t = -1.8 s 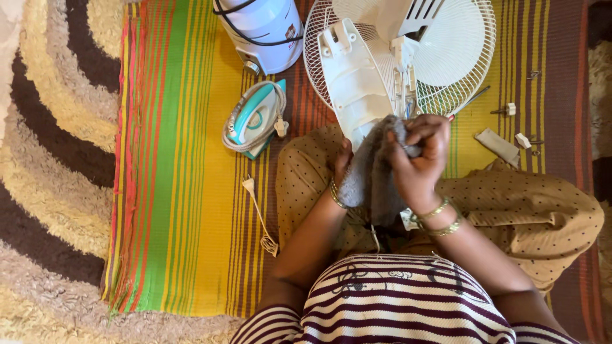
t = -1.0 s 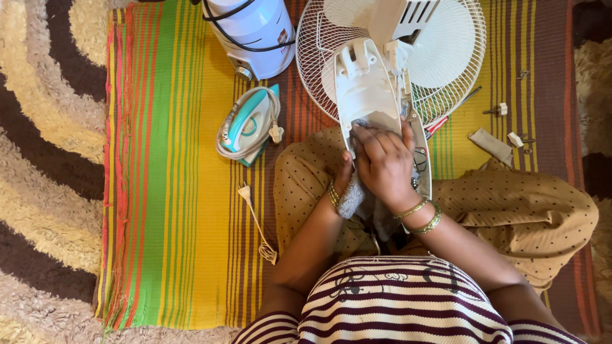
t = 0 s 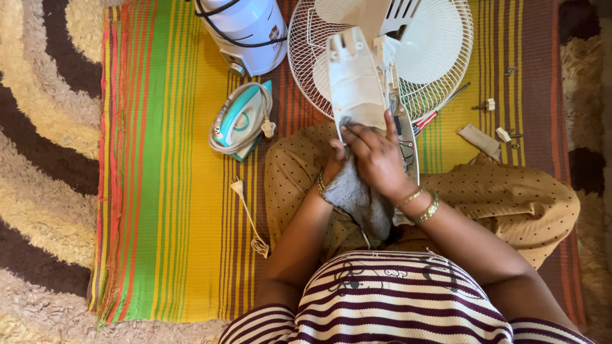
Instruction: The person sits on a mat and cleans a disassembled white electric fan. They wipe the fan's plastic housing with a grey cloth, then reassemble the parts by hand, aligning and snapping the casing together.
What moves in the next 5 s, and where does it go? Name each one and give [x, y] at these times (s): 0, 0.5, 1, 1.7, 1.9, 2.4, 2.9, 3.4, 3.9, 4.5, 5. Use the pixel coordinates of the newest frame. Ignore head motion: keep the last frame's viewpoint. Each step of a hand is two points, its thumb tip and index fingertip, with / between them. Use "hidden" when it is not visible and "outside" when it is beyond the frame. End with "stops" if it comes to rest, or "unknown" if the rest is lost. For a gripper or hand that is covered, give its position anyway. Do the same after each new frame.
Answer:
grey cloth: [361, 196] [361, 192] [366, 183] [404, 153] [354, 143] [356, 166] [368, 177] [377, 167] [380, 175] [470, 147] [460, 152]
white plastic fan housing cover: [361, 103] [352, 99] [336, 102] [342, 123] [333, 112] [344, 115] [360, 123] [357, 145] [360, 156] [344, 119] [318, 84]
left hand: [331, 133]/[371, 130] [338, 149]/[351, 120] [344, 148]/[340, 125] [332, 166]/[344, 129] [341, 166]/[334, 119] [341, 169]/[347, 123] [337, 165]/[364, 133] [358, 171]/[364, 127] [356, 168]/[368, 130] [320, 135]/[351, 119] [312, 144]/[342, 98]
right hand: [357, 142]/[343, 130] [352, 137]/[347, 126] [355, 135]/[351, 121] [405, 126]/[422, 116] [364, 120]/[355, 109] [349, 133]/[344, 120] [365, 155]/[373, 144] [383, 111]/[378, 98] [379, 121]/[383, 108] [512, 118]/[501, 106] [497, 135]/[468, 116]

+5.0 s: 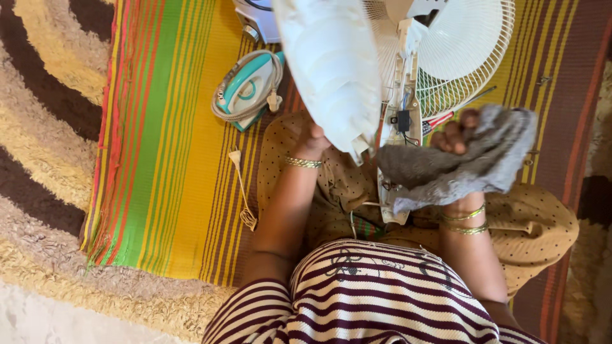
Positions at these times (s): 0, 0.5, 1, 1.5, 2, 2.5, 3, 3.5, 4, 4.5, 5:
grey cloth: [464, 162] [399, 149] [387, 158] [378, 177] [359, 191] [355, 187] [366, 186] [365, 166] [354, 164] [378, 178] [525, 127]
white plastic fan housing cover: [330, 67] [270, 74] [275, 77] [281, 83] [272, 77] [284, 76] [282, 73] [277, 66] [277, 52] [283, 68] [308, 68]
left hand: [313, 129]/[354, 85] [247, 96]/[288, 54] [247, 91]/[285, 48] [248, 91]/[290, 49] [240, 90]/[281, 42] [256, 79]/[300, 44] [250, 78]/[290, 40] [251, 80]/[289, 46] [256, 80]/[301, 49] [252, 77]/[294, 44] [274, 63]/[314, 44]
right hand: [506, 152]/[480, 127] [413, 130]/[405, 121] [393, 137]/[378, 130] [357, 179]/[349, 156] [360, 172]/[351, 168] [361, 171]/[352, 162] [378, 166]/[367, 166] [375, 159]/[370, 139] [359, 159]/[357, 150] [388, 164]/[382, 158] [548, 119]/[552, 116]

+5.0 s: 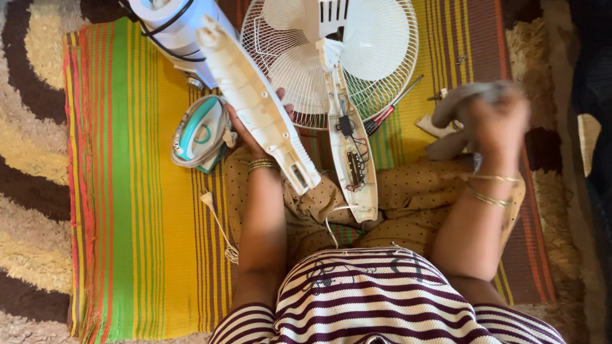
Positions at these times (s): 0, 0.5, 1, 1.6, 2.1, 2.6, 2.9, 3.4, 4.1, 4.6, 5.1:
grey cloth: [459, 113] [427, 136] stops
white plastic fan housing cover: [258, 105] [326, 138] [348, 129] [384, 143] [494, 126] [413, 129] [356, 141] [345, 145] [331, 154] [331, 155] [328, 147]
left hand: [225, 108]/[259, 83] [289, 113]/[334, 114] [309, 116]/[319, 110] [328, 115]/[333, 114] [340, 118]/[343, 123] [337, 115]/[337, 130] [329, 116]/[335, 120] [329, 124]/[330, 125] [305, 99]/[309, 87] [310, 100]/[308, 88] [324, 98]/[318, 73]
right hand: [477, 102]/[479, 98] [352, 134]/[371, 96] [381, 131]/[399, 120] [402, 169]/[393, 169] [532, 145]/[493, 141] [437, 152]/[399, 143] [380, 157]/[359, 160] [361, 158]/[348, 162] [348, 174]/[336, 178] [349, 177]/[339, 182] [344, 172]/[335, 176]

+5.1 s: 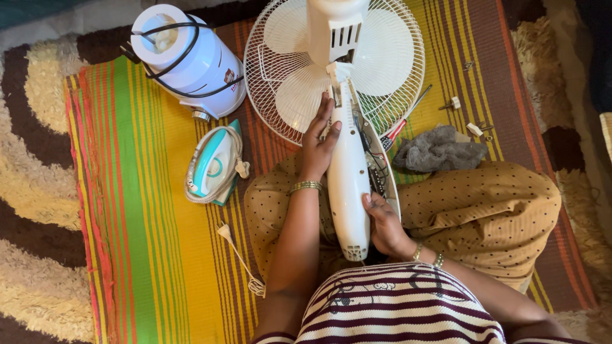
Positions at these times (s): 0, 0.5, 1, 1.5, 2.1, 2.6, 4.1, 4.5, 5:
white plastic fan housing cover: [348, 172] [354, 170] [364, 170] [332, 161] [325, 152] [316, 146] [332, 166] [355, 162] [364, 159]
white electric fan: [338, 72] [348, 63] [348, 63] [348, 63] [348, 63] [348, 63] [347, 66] [345, 67] [343, 61]
left hand: [341, 124]/[332, 99] [350, 109]/[343, 92] [369, 102]/[331, 71] [354, 78]/[317, 55] [361, 82]/[337, 88] [353, 74]/[329, 86] [353, 83]/[332, 90] [353, 79]/[331, 76] [333, 86]/[346, 90]
right hand: [367, 195]/[357, 199] [371, 188]/[363, 191] [384, 197]/[371, 190] [382, 203]/[365, 196] [389, 194]/[384, 183] [389, 142]/[394, 123] [379, 155]/[378, 124] [381, 153]/[378, 125] [386, 154]/[371, 135]

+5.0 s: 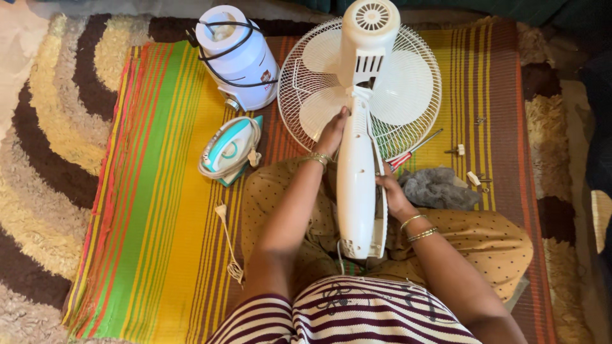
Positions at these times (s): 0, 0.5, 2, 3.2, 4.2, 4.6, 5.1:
left hand: [345, 109]/[357, 117] [348, 111]/[356, 102] [347, 115]/[354, 106] [340, 161]/[368, 164] [343, 156]/[355, 159] [344, 157]/[355, 158] [349, 154]/[361, 159]
right hand: [377, 180]/[368, 160] [382, 186]/[371, 165] [343, 216]/[383, 181] [389, 194]/[385, 176] [373, 201]/[375, 179] [377, 141]/[383, 136] [344, 105]/[369, 110]

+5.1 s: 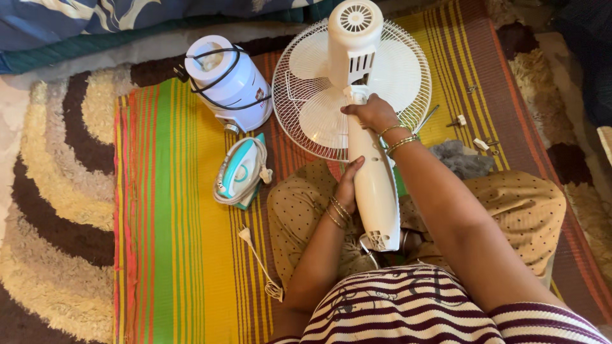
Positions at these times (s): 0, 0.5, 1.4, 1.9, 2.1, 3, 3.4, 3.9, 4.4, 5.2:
white plastic fan housing cover: [372, 172] [371, 179] [362, 167] [357, 160] [357, 155] [369, 150] [364, 145] [365, 145] [367, 148] [370, 146]
white electric fan: [355, 91] [356, 93] [372, 84] [369, 105] [367, 104] [372, 106] [373, 107] [375, 103] [374, 101] [372, 88]
left hand: [361, 159]/[373, 160] [355, 157]/[371, 157] [344, 142]/[363, 142] [336, 142]/[352, 138] [334, 142]/[356, 140] [373, 225]/[369, 197] [382, 226]/[362, 190] [379, 211]/[355, 189] [384, 209]/[354, 197] [385, 228]/[366, 198]
right hand: [343, 111]/[368, 109] [349, 107]/[370, 113] [388, 171]/[385, 131] [362, 224]/[336, 212] [363, 227]/[338, 208] [369, 214]/[360, 185] [365, 219]/[355, 175] [363, 211]/[352, 176] [357, 211]/[356, 187] [354, 218]/[362, 189]

